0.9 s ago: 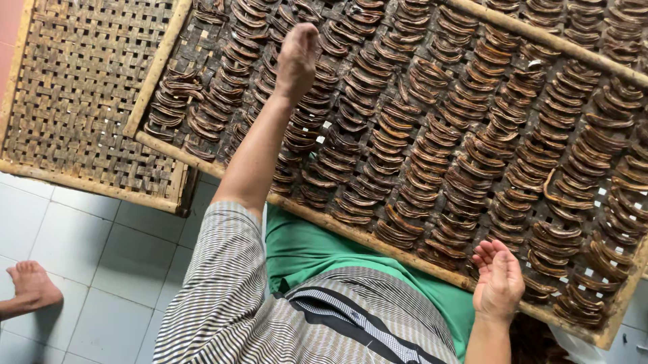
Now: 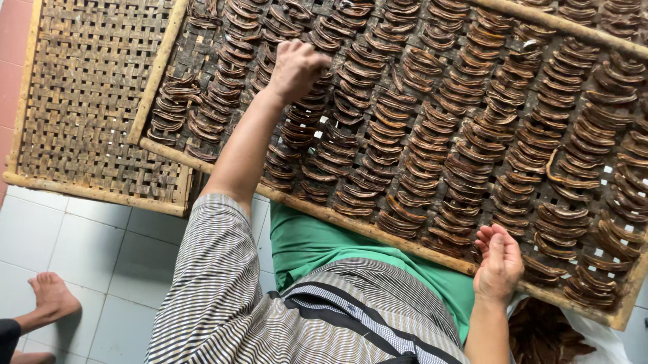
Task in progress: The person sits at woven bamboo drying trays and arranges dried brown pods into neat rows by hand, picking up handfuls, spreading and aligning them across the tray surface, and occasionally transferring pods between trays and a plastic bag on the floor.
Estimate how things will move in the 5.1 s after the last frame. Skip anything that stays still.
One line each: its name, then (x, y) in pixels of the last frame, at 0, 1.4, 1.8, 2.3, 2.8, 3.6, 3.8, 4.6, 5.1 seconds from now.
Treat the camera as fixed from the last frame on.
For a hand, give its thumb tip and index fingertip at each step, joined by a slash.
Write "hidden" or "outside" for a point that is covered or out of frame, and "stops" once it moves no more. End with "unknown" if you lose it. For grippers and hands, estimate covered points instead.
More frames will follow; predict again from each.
bunch of dried brown pods: (320, 77) (314, 95) (282, 57) (282, 59) (313, 113) (317, 117) (318, 126) (315, 129) (276, 100)
bunch of dried brown pods: (349, 104) (349, 104) (349, 104) (349, 104) (349, 104) (351, 103) (352, 103) (347, 98) (383, 72)
left hand: (330, 61)/(332, 56) (316, 83)/(320, 86) (302, 60)/(301, 60) (297, 48)/(298, 51) (321, 97)/(312, 97) (316, 115)/(316, 110) (312, 120)/(317, 111) (313, 122)/(316, 117) (295, 98)/(292, 91)
right hand: (498, 236)/(496, 227) (488, 231)/(488, 223) (486, 231)/(487, 224) (484, 232)/(486, 225) (480, 232)/(483, 225) (350, 99)/(355, 93) (354, 91)/(359, 90) (339, 99)/(350, 95) (372, 70)/(386, 62)

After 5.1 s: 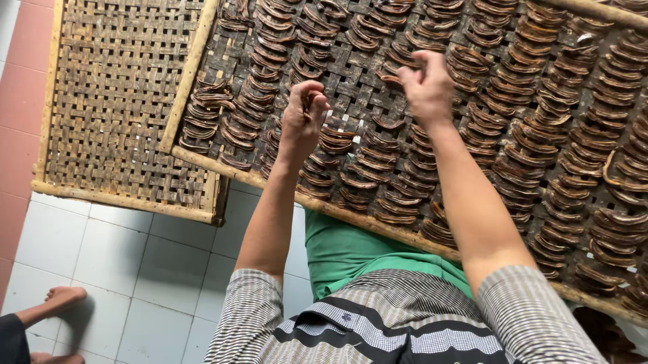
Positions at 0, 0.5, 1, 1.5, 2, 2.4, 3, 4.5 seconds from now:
bunch of dried brown pods: (308, 103) (342, 139) (340, 143) (297, 107) (341, 151) (342, 150) (340, 150) (379, 144)
bunch of dried brown pods: (417, 71) (402, 64) (420, 58) (380, 80) (382, 86) (375, 117) (432, 85) (420, 111)
left hand: (327, 101)/(324, 94) (344, 144)/(346, 128) (336, 135)/(342, 131) (312, 109)/(313, 93) (341, 149)/(344, 143) (341, 150)/(346, 140) (335, 151)/(343, 141) (378, 138)/(383, 132)
right hand: (405, 69)/(420, 61) (392, 64)/(402, 56) (419, 40)/(422, 39) (378, 85)/(386, 66) (383, 100)/(390, 81) (372, 126)/(382, 115) (430, 90)/(434, 81) (421, 120)/(427, 104)

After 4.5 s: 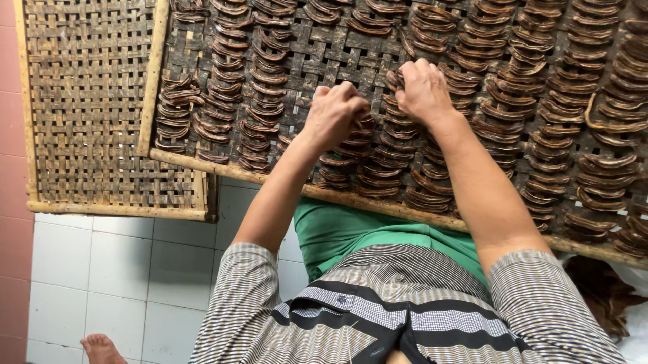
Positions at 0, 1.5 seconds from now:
bunch of dried brown pods: (397, 80) (414, 87)
left hand: (356, 113)/(361, 106) (344, 91)/(347, 93)
right hand: (399, 89)/(403, 72) (411, 76)/(411, 65)

